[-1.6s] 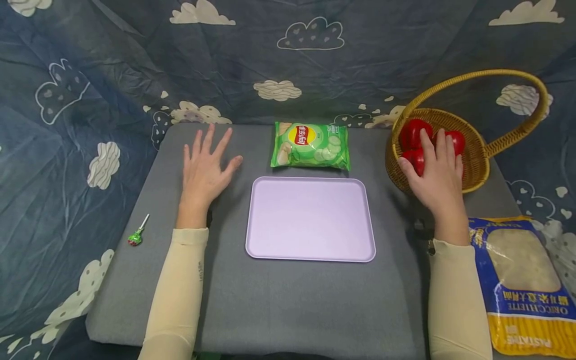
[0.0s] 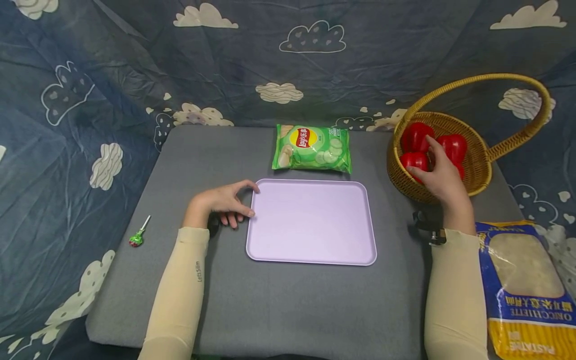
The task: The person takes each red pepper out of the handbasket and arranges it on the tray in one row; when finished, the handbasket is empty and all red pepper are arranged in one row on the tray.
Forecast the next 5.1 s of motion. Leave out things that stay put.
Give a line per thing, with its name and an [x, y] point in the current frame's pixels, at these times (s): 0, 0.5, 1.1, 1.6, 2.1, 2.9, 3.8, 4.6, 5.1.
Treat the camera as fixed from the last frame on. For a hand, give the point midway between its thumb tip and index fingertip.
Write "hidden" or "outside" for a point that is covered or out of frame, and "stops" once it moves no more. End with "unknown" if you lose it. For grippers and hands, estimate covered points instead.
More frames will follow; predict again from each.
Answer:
red bell pepper: [416, 166] [416, 166] [415, 165] [415, 164] [417, 165] [418, 162] [416, 151] [308, 179] [273, 195]
right hand: [425, 151] [423, 158] [422, 162] [420, 160] [423, 158] [430, 150] [436, 138] [321, 167] [284, 183]

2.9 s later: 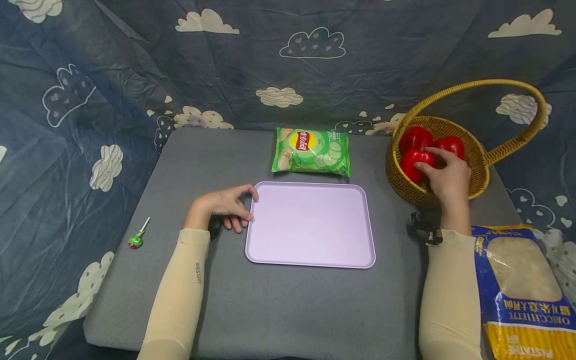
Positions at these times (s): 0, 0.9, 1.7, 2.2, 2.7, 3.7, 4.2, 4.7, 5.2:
red bell pepper: [417, 165] [415, 154] [308, 181] [273, 197] [268, 193] stops
right hand: [429, 153] [434, 142] [321, 169] [284, 185] [278, 181] [280, 179] [348, 157] [452, 138] [457, 145]

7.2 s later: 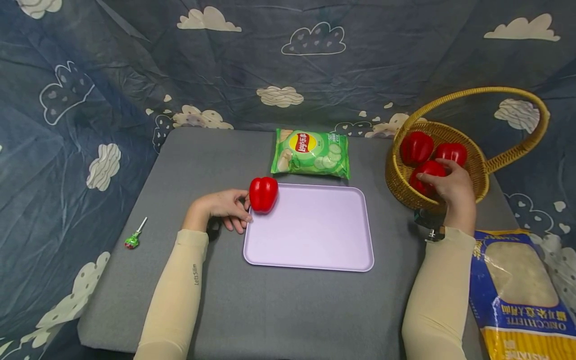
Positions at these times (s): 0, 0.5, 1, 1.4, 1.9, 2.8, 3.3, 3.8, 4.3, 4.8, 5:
red bell pepper: [428, 177] [430, 175] [438, 164] [430, 156] [367, 160] [295, 194] stops
left hand: [260, 214] [260, 214] [260, 214] [260, 213] [260, 213] [259, 214] [259, 213] [259, 214] [258, 215] [258, 223] [259, 226]
right hand: [439, 168] [440, 164] [449, 150] [441, 142] [374, 150] [298, 186] [295, 187] [296, 186] [318, 170] [382, 153] [417, 148]

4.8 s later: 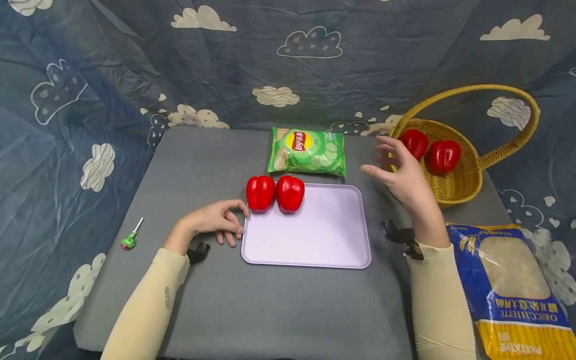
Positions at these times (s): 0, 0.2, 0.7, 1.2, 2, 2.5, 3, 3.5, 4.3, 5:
right hand: [378, 152] [412, 146] [448, 134] [439, 129] [429, 130] [423, 129] [421, 133] [414, 142] stops

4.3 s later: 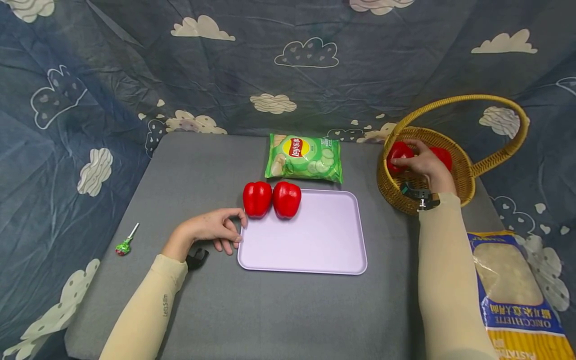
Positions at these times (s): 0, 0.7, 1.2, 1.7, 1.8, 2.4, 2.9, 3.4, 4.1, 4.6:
red bell pepper: [400, 157] [402, 156] [409, 152] [407, 162] [398, 166] [342, 184] [323, 195] [317, 200] stops
right hand: [405, 152] [407, 150] [417, 145] [416, 152] [407, 157] [351, 179] [330, 189] [324, 193] [325, 192] [420, 153]

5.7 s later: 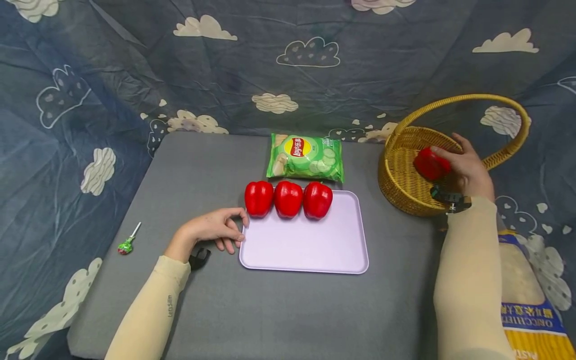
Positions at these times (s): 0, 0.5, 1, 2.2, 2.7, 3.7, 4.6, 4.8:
red bell pepper: [432, 164] [431, 163] [432, 163] [432, 163] [431, 165] [438, 152] [367, 189] [358, 196]
right hand: [449, 141] [443, 146] [442, 148] [441, 151] [441, 152] [447, 140] [379, 178] [367, 187]

